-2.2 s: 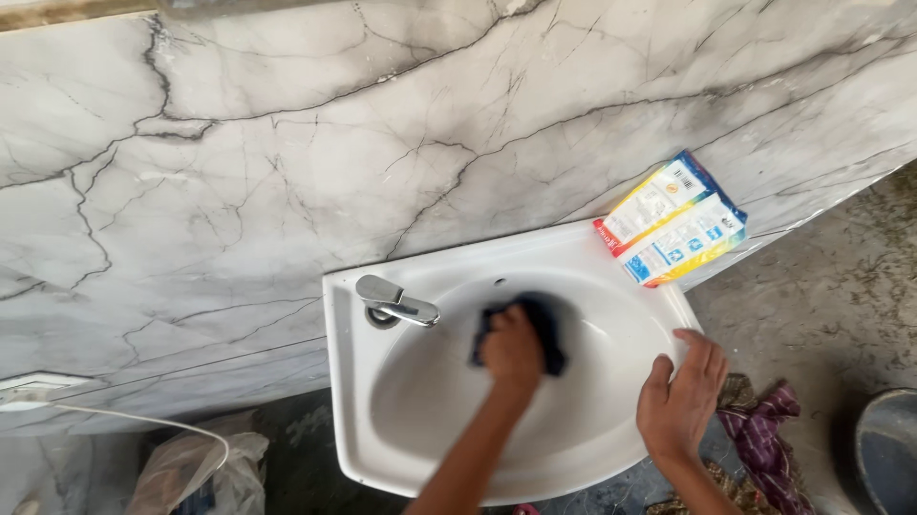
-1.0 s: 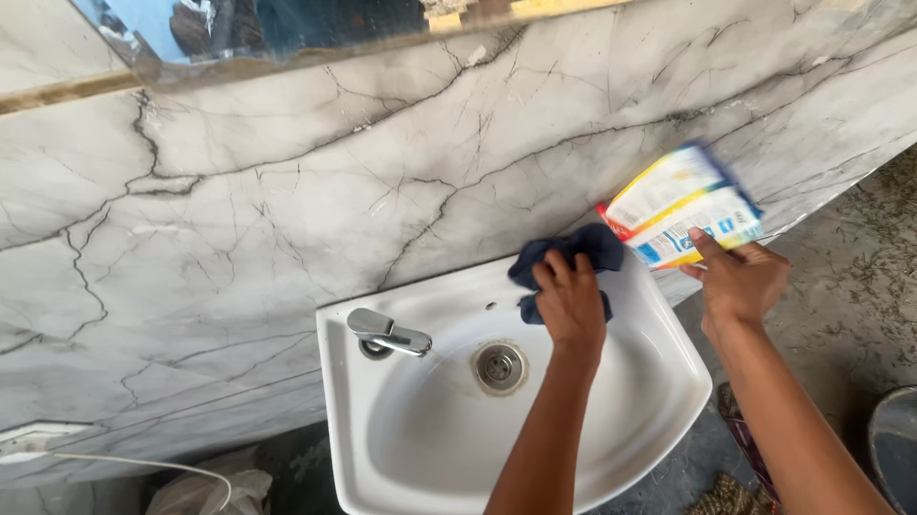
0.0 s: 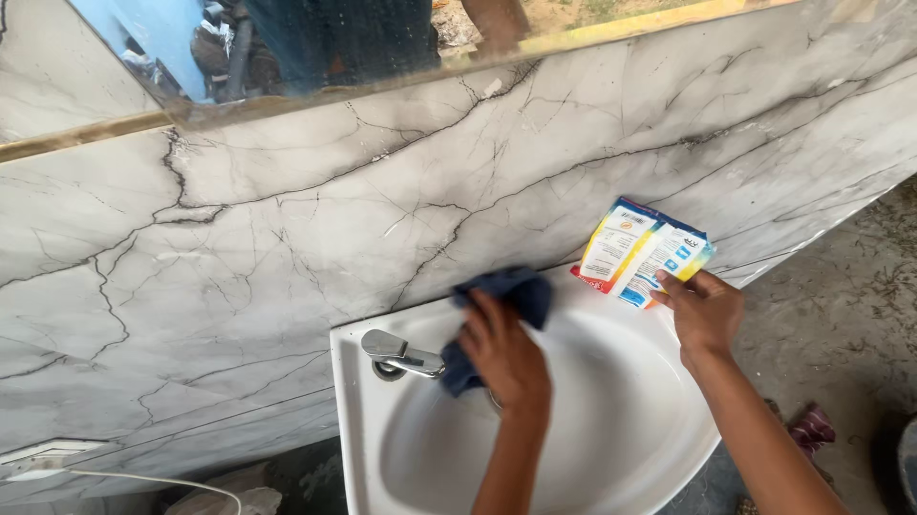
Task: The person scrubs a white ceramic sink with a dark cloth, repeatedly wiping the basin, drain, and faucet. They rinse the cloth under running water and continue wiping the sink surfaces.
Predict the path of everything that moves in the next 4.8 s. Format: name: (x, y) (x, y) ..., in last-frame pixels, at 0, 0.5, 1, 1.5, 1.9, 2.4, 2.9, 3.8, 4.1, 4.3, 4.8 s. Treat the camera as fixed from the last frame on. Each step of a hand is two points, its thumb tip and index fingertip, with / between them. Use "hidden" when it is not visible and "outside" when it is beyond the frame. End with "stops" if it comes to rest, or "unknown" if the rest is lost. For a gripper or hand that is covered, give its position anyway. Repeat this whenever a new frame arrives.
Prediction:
dark blue cloth: (502, 308) (606, 348) (531, 416) (667, 400) (628, 385) (618, 438) (472, 396) (351, 359) (365, 387) (392, 325) (399, 365)
left hand: (517, 326)/(505, 302) (601, 366)/(596, 319) (526, 410)/(539, 375) (673, 443)/(672, 404) (718, 393)/(724, 349) (634, 456)/(633, 429) (492, 430)/(477, 413) (375, 390)/(365, 358) (364, 403)/(346, 373) (414, 312)/(400, 303) (431, 390)/(415, 355)
right hand: (662, 275)/(663, 268) (654, 285)/(662, 282) (699, 340)/(704, 344) (695, 396)/(724, 365) (727, 393)/(729, 349) (625, 502)/(664, 452) (514, 460)/(507, 421) (414, 448)/(389, 386) (418, 455)/(403, 397) (429, 362)/(427, 325) (458, 417)/(438, 367)

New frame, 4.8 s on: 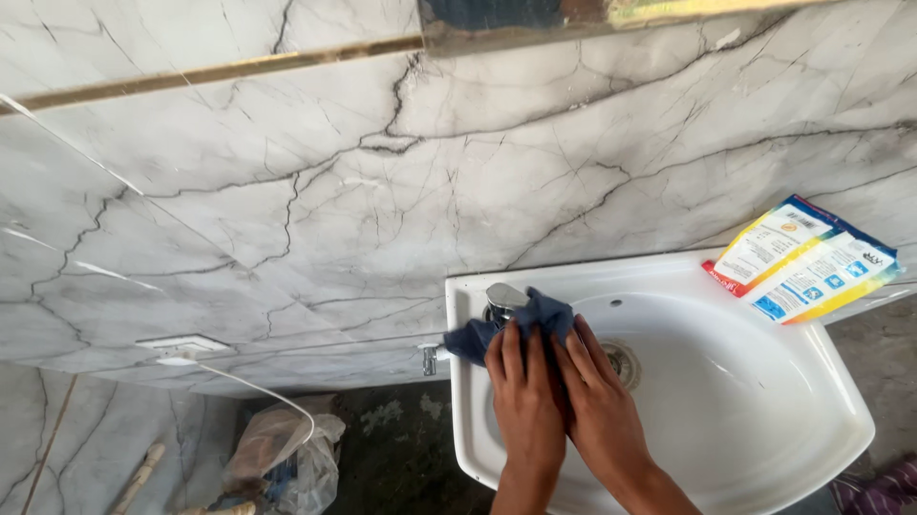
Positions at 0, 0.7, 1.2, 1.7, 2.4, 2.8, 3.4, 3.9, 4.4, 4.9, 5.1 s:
dark blue cloth: (513, 323) (538, 336) (505, 315) (520, 269) (523, 337) (509, 322) (522, 339) (521, 311) (517, 338) (587, 383) (599, 358)
left hand: (543, 352)/(532, 316) (550, 366)/(553, 334) (512, 325)/(494, 302) (527, 255)/(515, 259) (519, 357)/(498, 343) (510, 332)/(503, 317) (498, 375)/(493, 363) (502, 326)/(495, 301) (520, 342)/(514, 329) (580, 398)/(590, 374) (563, 370)/(567, 349)
right hand: (565, 384)/(554, 333) (574, 379)/(560, 338) (542, 337)/(545, 311) (540, 294)/(537, 307) (580, 343)/(584, 306) (523, 333)/(528, 314) (532, 410)/(518, 377) (518, 382)/(522, 338) (545, 348)/(543, 301) (607, 391)/(613, 383) (621, 354)/(615, 333)

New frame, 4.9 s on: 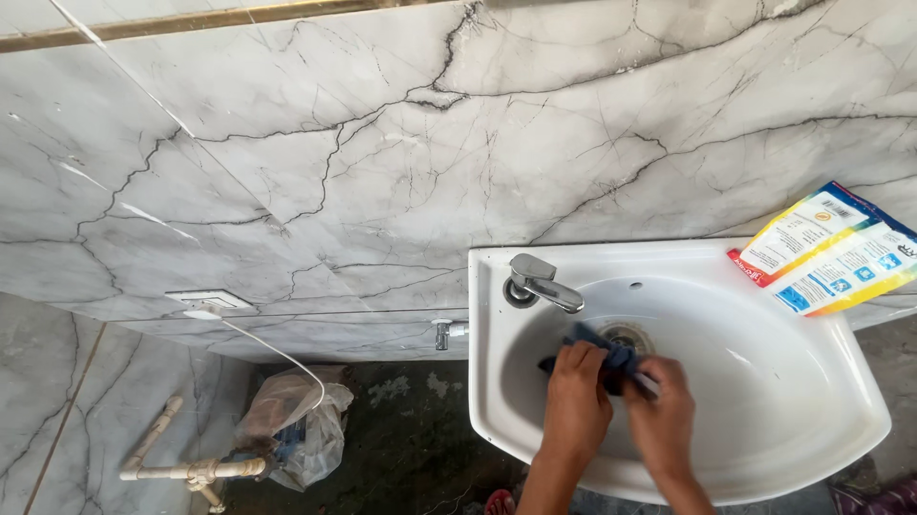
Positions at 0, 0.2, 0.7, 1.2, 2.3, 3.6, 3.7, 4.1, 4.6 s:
dark blue cloth: (602, 358) (619, 330) (538, 226) (539, 275) (550, 347) (710, 368) (698, 340) (546, 354) (636, 311)
left hand: (595, 370)/(607, 348) (583, 339)/(589, 318) (557, 240)/(549, 238) (588, 270)/(569, 247) (578, 355)/(559, 346) (711, 413)/(743, 407) (703, 372)/(715, 371) (583, 401)/(580, 393) (637, 353)/(646, 334)
right hand: (620, 367)/(627, 359) (640, 329)/(635, 309) (550, 296)/(554, 274) (615, 322)/(620, 305) (645, 372)/(637, 339) (772, 385)/(769, 366) (753, 382)/(750, 360) (717, 380)/(715, 359) (674, 373)/(653, 326)

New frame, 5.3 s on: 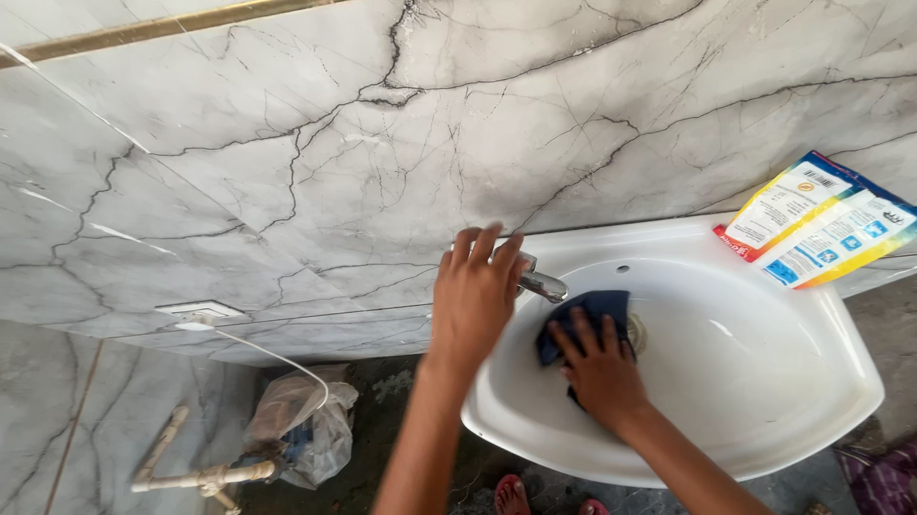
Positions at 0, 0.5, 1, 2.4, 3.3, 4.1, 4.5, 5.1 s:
dark blue cloth: (585, 329) (603, 347) (588, 337) (615, 356) (640, 329) (584, 333) (693, 411) (493, 350)
left hand: (523, 260)/(518, 237) (539, 252)/(517, 266) (507, 259)/(509, 272) (494, 283)/(500, 285) (620, 399)/(618, 345) (603, 420)/(595, 355) (662, 478)/(637, 447) (507, 410)/(496, 352)
right hand: (557, 372)/(553, 325) (604, 348)/(622, 311) (590, 343)/(619, 307) (590, 385)/(608, 349) (613, 380)/(619, 333) (550, 381)/(554, 333) (681, 444)/(670, 412) (545, 338)/(534, 334)

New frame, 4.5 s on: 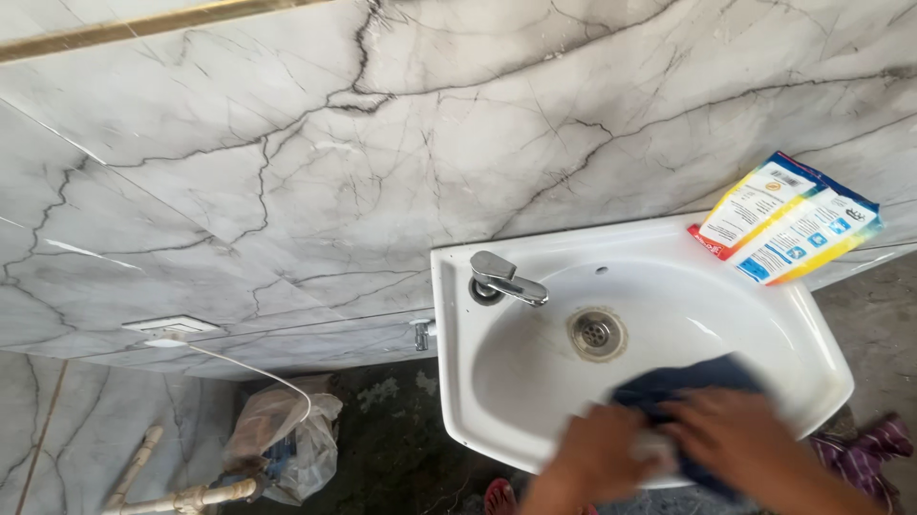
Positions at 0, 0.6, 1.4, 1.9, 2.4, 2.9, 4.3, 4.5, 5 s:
dark blue cloth: (685, 401) (491, 352) (494, 302) (516, 290) (532, 354) (611, 350) (706, 361) stops
left hand: (657, 468)/(631, 438) (501, 411)/(487, 354) (501, 321)/(479, 301) (540, 324)/(528, 296) (510, 388)/(504, 381) (549, 349)/(563, 304) (500, 327)/(521, 332) (525, 302)/(542, 287) (559, 333)/(576, 336)
right hand: (673, 432)/(661, 401) (535, 336)/(523, 332) (553, 293)/(541, 280) (570, 286)/(547, 290) (554, 391)/(551, 363) (618, 420)/(622, 391) (559, 307)/(551, 300) (584, 274)/(565, 274) (565, 331)/(561, 333)

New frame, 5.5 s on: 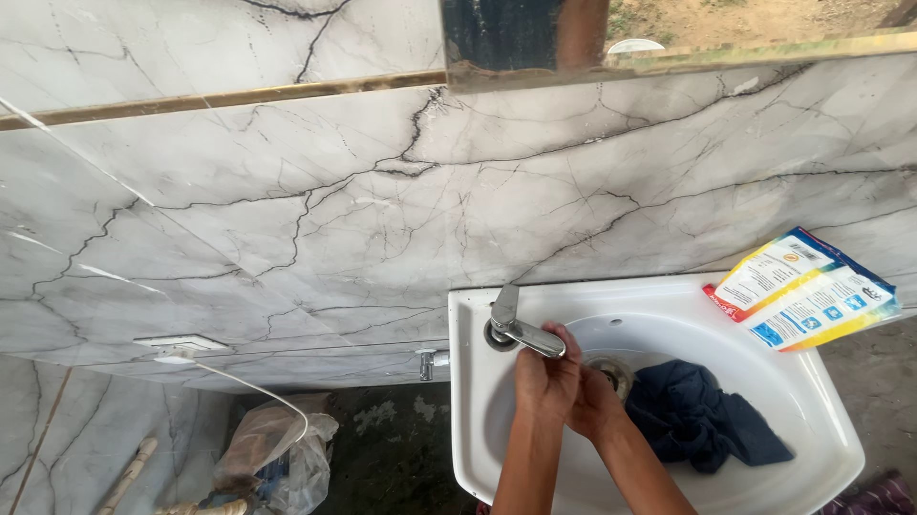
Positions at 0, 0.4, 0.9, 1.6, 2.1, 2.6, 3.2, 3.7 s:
left hand: (552, 333)/(559, 329) (592, 366)/(600, 376) (573, 357)/(576, 365) (551, 326)/(550, 337) (605, 378)/(597, 377) (580, 360)/(575, 374) (547, 322)/(548, 332) (624, 391)/(615, 398)
right hand: (575, 360)/(562, 364) (589, 351)/(548, 359) (606, 369)/(595, 363) (587, 377)/(575, 368) (598, 356)/(555, 365) (614, 354)/(596, 359) (579, 364)/(563, 359) (625, 364)/(570, 367)

